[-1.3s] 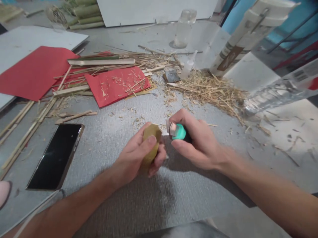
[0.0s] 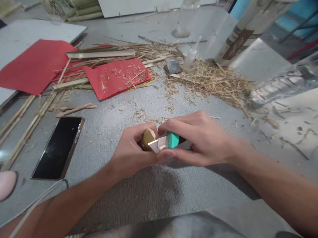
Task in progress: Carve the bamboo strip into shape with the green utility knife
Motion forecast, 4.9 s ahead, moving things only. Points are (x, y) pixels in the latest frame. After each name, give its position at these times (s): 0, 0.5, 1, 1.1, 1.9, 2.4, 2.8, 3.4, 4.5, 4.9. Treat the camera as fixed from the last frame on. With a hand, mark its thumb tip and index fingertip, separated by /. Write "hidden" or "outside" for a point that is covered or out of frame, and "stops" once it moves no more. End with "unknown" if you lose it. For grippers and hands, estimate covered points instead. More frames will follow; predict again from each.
flat bamboo strip: (147, 138) (144, 136) (145, 136) (144, 136) (139, 133) (144, 136) (143, 134) (144, 137) (142, 135) (140, 123)
green and black utility knife: (177, 140) (174, 137) (174, 137) (175, 136) (175, 130) (173, 138) (175, 135) (175, 135) (175, 133) (181, 124)
left hand: (182, 161)/(150, 150) (180, 151)/(148, 148) (181, 151)/(148, 149) (182, 150)/(147, 150) (168, 134)/(147, 144) (180, 153)/(149, 149) (178, 145)/(147, 149) (178, 151)/(156, 148) (166, 137)/(155, 143) (149, 120)/(151, 129)
right hand: (164, 152)/(163, 140) (162, 152)/(161, 137) (161, 152)/(164, 138) (160, 152)/(163, 138) (159, 135)/(162, 126) (158, 147)/(165, 139) (159, 142)/(165, 135) (157, 145)/(165, 137) (158, 139)/(162, 133) (164, 128)/(166, 124)

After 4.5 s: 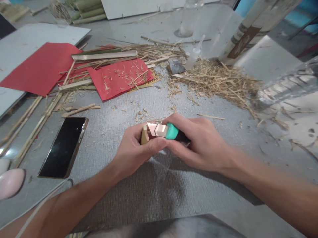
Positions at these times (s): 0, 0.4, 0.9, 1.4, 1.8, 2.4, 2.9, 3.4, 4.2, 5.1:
flat bamboo strip: (145, 136) (143, 123) (142, 128) (149, 136) (149, 137) (148, 137) (147, 138) (147, 139) stops
green and black utility knife: (177, 134) (183, 125) (178, 131) (176, 143) (176, 143) (178, 138) (176, 138) (174, 139) (173, 137) (175, 142)
left hand: (168, 138)/(157, 143) (151, 121)/(153, 130) (157, 123)/(155, 137) (177, 148)/(156, 146) (175, 149)/(155, 149) (171, 139)/(153, 150) (168, 133)/(150, 152) (167, 132)/(151, 156) (165, 129)/(153, 156) (168, 140)/(150, 149)
right hand: (160, 140)/(165, 134) (166, 129)/(168, 124) (160, 138)/(163, 130) (160, 148)/(164, 144) (159, 149)/(159, 141) (159, 144)/(166, 139) (158, 138)/(169, 138) (158, 139)/(169, 139) (157, 138)/(168, 139) (159, 151)/(165, 145)

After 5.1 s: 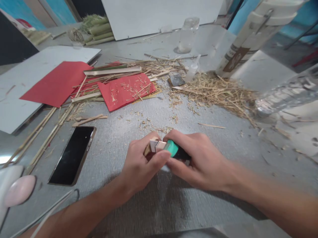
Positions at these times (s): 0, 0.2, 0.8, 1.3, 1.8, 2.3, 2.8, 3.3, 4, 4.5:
flat bamboo strip: (149, 148) (154, 144) (152, 147) (150, 144) (151, 144) (148, 147) (149, 148) (149, 142) (152, 139) (151, 136)
green and black utility knife: (177, 151) (176, 154) (184, 164) (190, 164) (187, 164) (197, 138) (197, 141) (188, 158) (188, 169) (191, 161)
left hand: (170, 149)/(154, 157) (171, 152)/(154, 158) (172, 154)/(154, 156) (162, 160)/(157, 153) (172, 158)/(161, 153) (144, 120)/(155, 145) (147, 121)/(155, 145) (145, 128)/(162, 148) (170, 146)/(153, 150) (167, 132)/(157, 148)
right hand: (162, 159)/(167, 154) (161, 164)/(165, 156) (163, 176)/(169, 180) (175, 150)/(174, 175) (170, 147)/(173, 166) (188, 110)/(183, 131) (189, 111)/(182, 135) (168, 138)/(172, 159) (164, 156)/(170, 172) (166, 145)/(175, 161)

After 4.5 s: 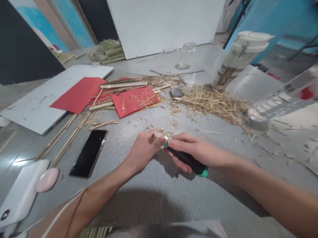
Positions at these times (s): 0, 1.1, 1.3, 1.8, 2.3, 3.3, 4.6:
flat bamboo strip: (154, 138) (160, 143) (157, 140) (156, 145) (156, 145) (160, 142) (148, 144)
green and black utility knife: (184, 156) (182, 142) (181, 140) (184, 140) (183, 139) (180, 144) (175, 136)
left hand: (166, 134)/(159, 148) (166, 150)/(163, 132) (154, 145)/(156, 133) (104, 144)/(99, 132) unknown
right hand: (165, 143)/(173, 158) (164, 139)/(165, 135) (166, 136)/(168, 133) (167, 134)/(169, 132) (167, 134)/(169, 132) (163, 135)/(167, 135) (163, 141)/(163, 133)

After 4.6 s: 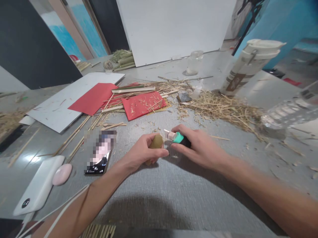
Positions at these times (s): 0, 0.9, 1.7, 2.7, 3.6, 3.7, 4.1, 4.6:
green and black utility knife: (182, 139) (178, 152) (178, 152) (178, 153) (179, 155) (179, 155) (179, 154) (177, 150)
left hand: (171, 152)/(159, 150) (174, 158)/(158, 152) (177, 160)/(156, 153) (179, 164)/(158, 153) (182, 165)/(157, 156) (181, 166)/(157, 157) (181, 163)/(157, 157) (176, 153)/(157, 155)
right hand: (170, 144)/(171, 136) (172, 157)/(168, 149) (171, 158)/(171, 153) (171, 159)/(175, 157) (171, 161)/(179, 159) (172, 162)/(180, 160) (171, 159)/(180, 158) (171, 153)/(180, 154)

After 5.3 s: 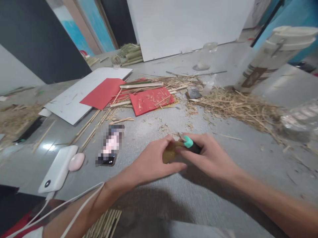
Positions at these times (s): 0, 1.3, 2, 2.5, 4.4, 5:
flat bamboo strip: (171, 151) (167, 154) (189, 131) (180, 137) (187, 138) (175, 135)
green and black utility knife: (192, 145) (197, 150) (210, 132) (202, 138) (208, 132) (204, 130)
left hand: (183, 164)/(175, 151) (103, 153)/(102, 143) (194, 146)/(191, 126) (181, 146)/(184, 132) (194, 196)/(198, 175) (186, 140)/(182, 135)
right hand: (177, 148)/(185, 157) (180, 151)/(187, 159) (189, 129)/(197, 140) (182, 134)/(189, 143) (189, 128)/(195, 138) (187, 127)/(191, 138)

